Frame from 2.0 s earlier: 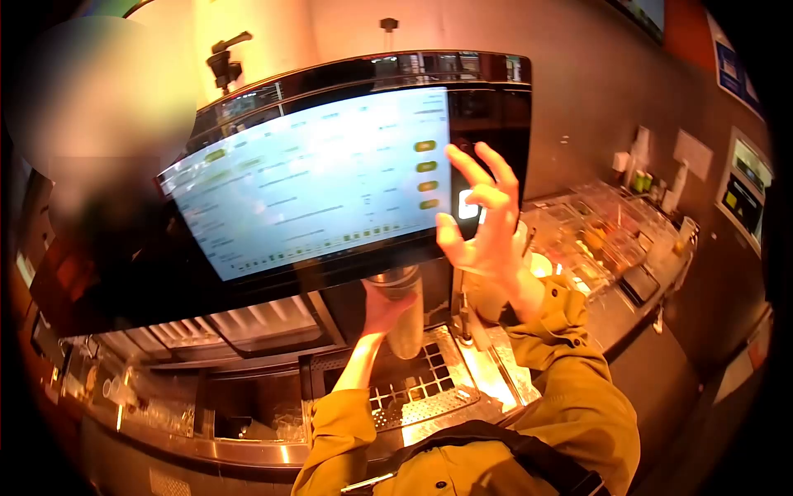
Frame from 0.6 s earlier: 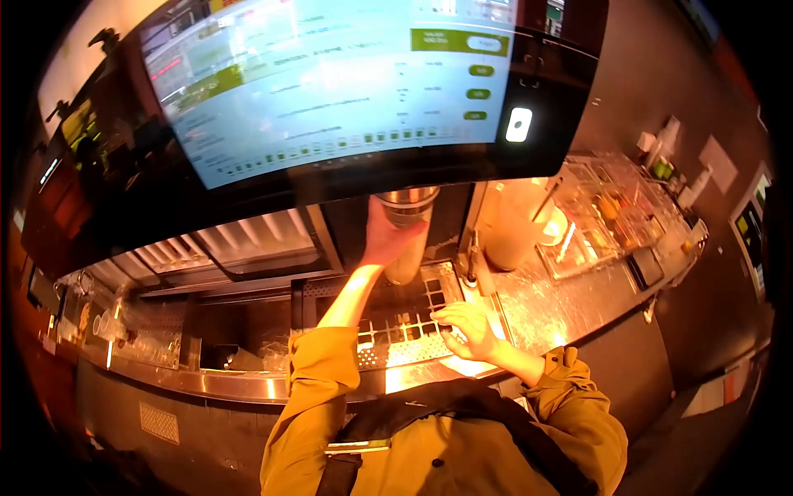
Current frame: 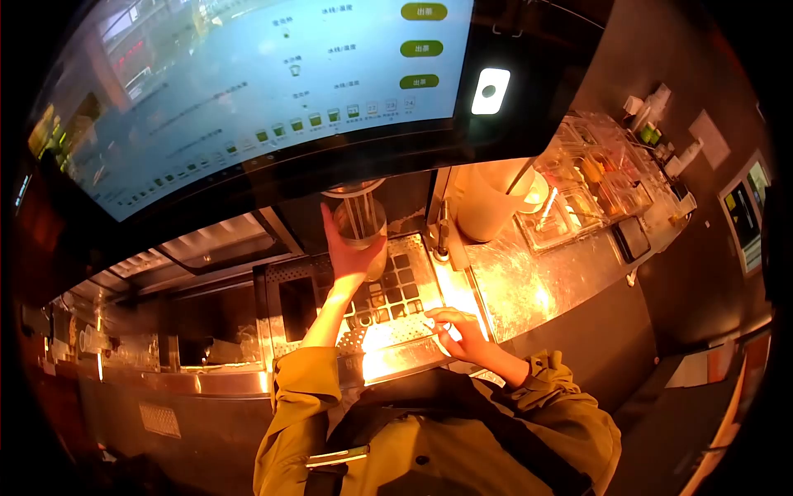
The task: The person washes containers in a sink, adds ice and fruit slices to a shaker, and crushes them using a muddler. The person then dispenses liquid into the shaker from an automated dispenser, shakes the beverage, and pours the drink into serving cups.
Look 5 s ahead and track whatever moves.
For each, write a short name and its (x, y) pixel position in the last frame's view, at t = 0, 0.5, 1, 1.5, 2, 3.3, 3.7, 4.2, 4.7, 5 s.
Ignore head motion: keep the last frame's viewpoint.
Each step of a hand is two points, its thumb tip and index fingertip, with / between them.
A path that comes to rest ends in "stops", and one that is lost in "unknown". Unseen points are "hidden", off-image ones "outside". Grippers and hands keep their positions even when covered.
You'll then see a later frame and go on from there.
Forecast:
clear plastic shaker body: (361, 231) (373, 245) (373, 245) (373, 245) (373, 245) (373, 245) (373, 245) (368, 244) stops
clear square blender jar: hidden hidden hidden hidden (42, 245) hidden (89, 431) (221, 338) (255, 356) (244, 376)
black square blender lid: hidden hidden hidden hidden (36, 234) (125, 395) (132, 388) (143, 378) stops
left hand: (383, 238)/(323, 204) (333, 275)/(311, 259) (196, 450)/(196, 438) (67, 399)/(68, 389) (45, 245)/(44, 245) (92, 424)/(89, 418) (109, 401)/(104, 396) (248, 329)/(242, 328) (285, 357)/(275, 365) (269, 372)/(242, 347)
right hand: (438, 328)/(433, 318) (388, 333)/(383, 327) (176, 471)/(173, 472) (102, 405)/(97, 395) (78, 365)/(79, 360) (144, 406)/(143, 401) (223, 353)/(244, 343) (343, 254)/(399, 210) (352, 266)/(407, 214) (343, 259)/(397, 210)

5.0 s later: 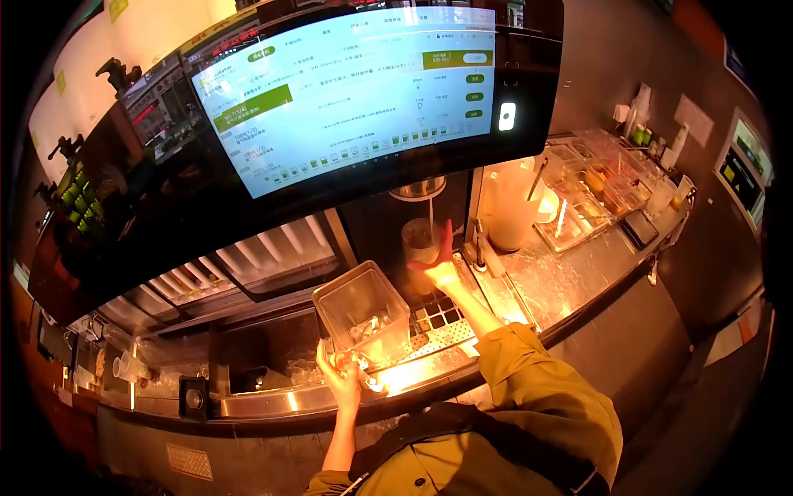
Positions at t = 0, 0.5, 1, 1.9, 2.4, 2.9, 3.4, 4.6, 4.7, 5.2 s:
clear plastic shaker body: (421, 254) (424, 251) (425, 252) (425, 251) (426, 251) (425, 252) (426, 251) (478, 293) (477, 303) (442, 321)
clear square blender jar: (363, 315) (365, 304) (366, 298) (368, 302) (368, 304) (369, 303) (368, 305) (385, 267) (395, 261) (435, 255)
left hand: (351, 358)/(324, 340) (356, 345)/(333, 325) (361, 340)/(337, 318) (362, 344)/(341, 323) (361, 343)/(342, 322) (360, 340)/(336, 322) (365, 341)/(339, 321) (370, 293)/(366, 292) (386, 285)/(380, 284) (464, 348)/(413, 310)
right hand: (407, 264)/(446, 221) (412, 253)/(449, 217) (414, 253)/(449, 217) (413, 253)/(447, 217) (415, 253)/(448, 218) (412, 254)/(448, 219) (413, 252)/(448, 219) (468, 305)/(502, 263) (470, 318)/(501, 274) (440, 349)/(465, 291)

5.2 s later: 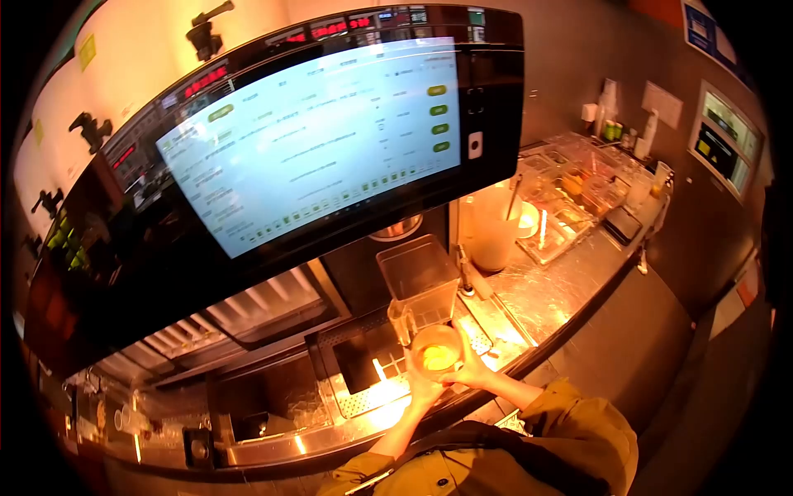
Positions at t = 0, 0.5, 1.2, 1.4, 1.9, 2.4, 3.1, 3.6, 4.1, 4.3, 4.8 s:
clear plastic shaker body: (436, 352) (389, 379) (210, 473) (203, 484) (201, 473) (199, 461) (161, 399) stops
metal ice scoop: hidden hidden (204, 432) hidden hidden hidden (250, 401) (239, 395) (227, 389) (166, 377) (132, 372)
left hand: (462, 376)/(405, 345) (423, 395)/(354, 378) (220, 469)/(183, 480) (200, 470)/(171, 476) (211, 421)/(169, 421) (191, 456)/(157, 467) (164, 401)/(137, 404) (146, 388)/(127, 369) (149, 393)/(129, 368) (148, 396)/(124, 368) (148, 395)/(119, 370)
right hand: (437, 381)/(455, 320) (432, 183)/(461, 152) (263, 403)/(258, 395) (214, 420)/(208, 409) (434, 169)/(470, 121) (250, 396)/(242, 388) (269, 392)/(275, 391) (294, 397)/(300, 397) (245, 371)/(252, 369) (181, 358)/(188, 356) (142, 349)/(151, 348)

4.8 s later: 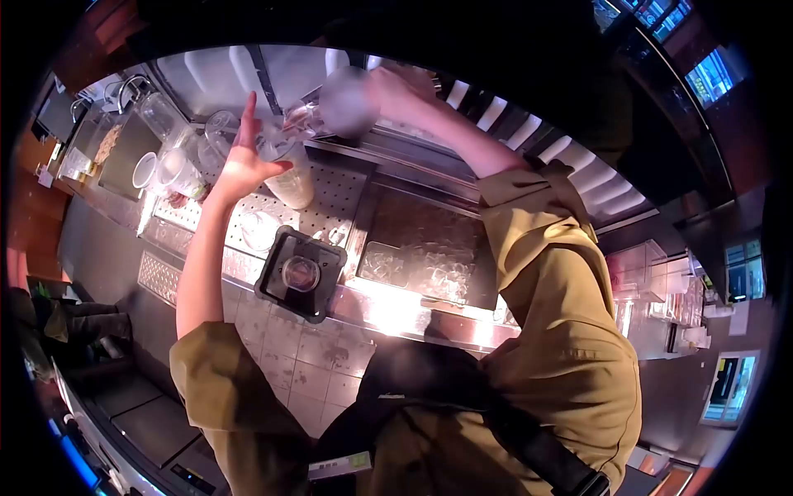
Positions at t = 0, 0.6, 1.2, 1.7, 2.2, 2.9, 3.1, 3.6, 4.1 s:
metal ice scoop: (316, 117) (338, 136) hidden hidden hidden hidden hidden hidden hidden
translucent serving cup with label: hidden hidden hidden hidden (708, 349) (712, 345) (706, 357) (636, 427) (366, 480)
left hand: (287, 164)/(251, 92) (283, 159)/(267, 97) (325, 192)/(309, 152) (646, 388)/(658, 377) (689, 356)/(690, 350) (709, 346)/(707, 334) (703, 362)/(702, 343) (629, 423)/(615, 427) (389, 467)/(343, 490)
right hand: (366, 87)/(377, 95) (374, 134)/(380, 137) (388, 264)/(394, 261) (628, 386)/(627, 379) (671, 372)/(671, 372) (704, 350)/(706, 341) (701, 363)/(701, 349) (634, 420)/(638, 408) (382, 324)/(374, 294)

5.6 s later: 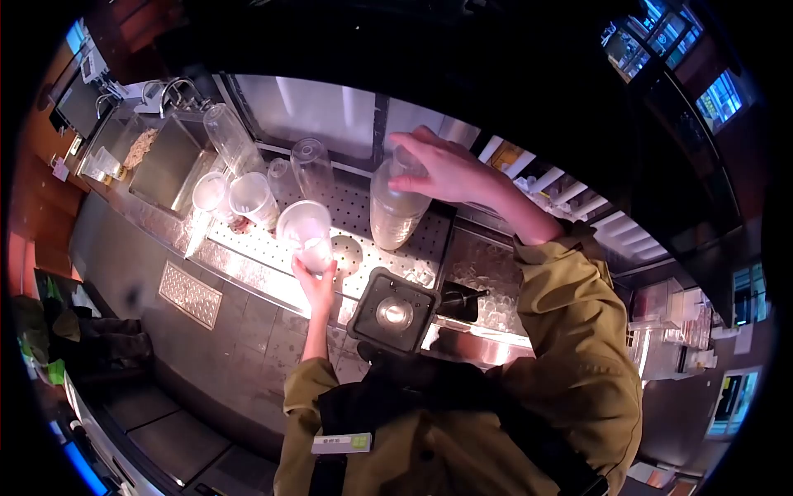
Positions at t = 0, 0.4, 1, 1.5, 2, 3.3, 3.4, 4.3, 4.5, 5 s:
clear plastic shaker body: (395, 211) (395, 211) (397, 216) (412, 301) outside (194, 478) outside (211, 482) (214, 490) (223, 494)
clear domed shaker lid: (403, 176) (401, 186) (407, 188) (488, 392) outside outside outside outside outside outside
small clear shaker cap: (408, 155) (404, 161) (413, 167) (500, 403) outside outside outside outside outside outside
left hand: (335, 262)/(300, 249) (415, 218)/(349, 181) (363, 229)/(398, 233) (358, 372)/(382, 284) outside/(196, 449) (129, 427)/(122, 392) (137, 472)/(121, 420) (137, 427)/(143, 384) (151, 447)/(151, 404) (154, 459)/(150, 416)
right hand: (396, 185)/(397, 137) (394, 188)/(405, 151) (396, 172)/(402, 165) (486, 454)/(478, 434) outside outside outside outside outside outside

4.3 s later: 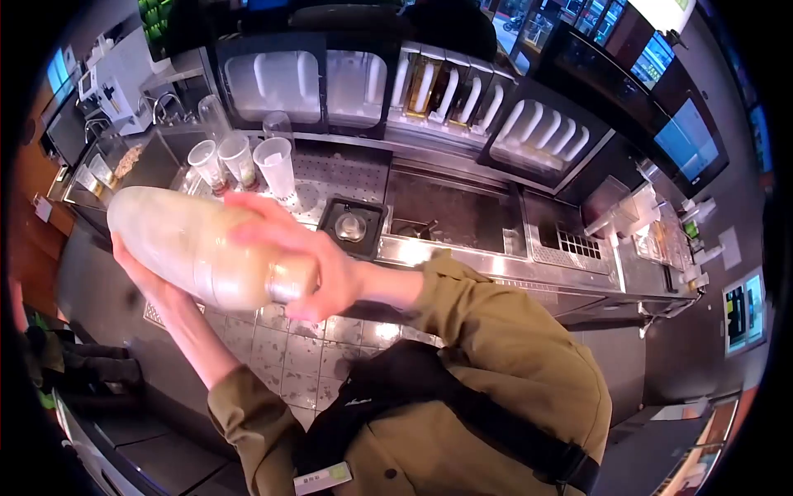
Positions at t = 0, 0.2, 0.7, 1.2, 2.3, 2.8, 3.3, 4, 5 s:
clear plastic shaker body: (171, 238) (167, 257) (172, 285) (177, 296) (284, 243) (263, 207) (241, 175) (231, 170) (224, 170)
clear domed shaker lid: (248, 269) (262, 320) (277, 345) (285, 357) (274, 209) (250, 178) (270, 119) (276, 125) hidden
small clear shaker cap: (294, 279) (314, 345) (324, 356) (348, 381) (252, 165) (330, 167) (329, 130) (329, 130) hidden
left hand: (120, 235)/(142, 206) (125, 243)/(145, 211) (121, 258)/(139, 221) (118, 241)/(140, 206) (302, 261)/(251, 222) (267, 209)/(230, 191) (247, 166)/(232, 141) (244, 166)/(239, 137) (240, 164)/(236, 131)
right hand: (364, 414)/(332, 414) (334, 375)/(288, 358) (324, 373)/(279, 347) (366, 404)/(295, 367) (238, 197)/(258, 171) (324, 179)/(324, 158) (279, 100)/(272, 106) (286, 103)/(281, 117) (293, 160)/(291, 118)

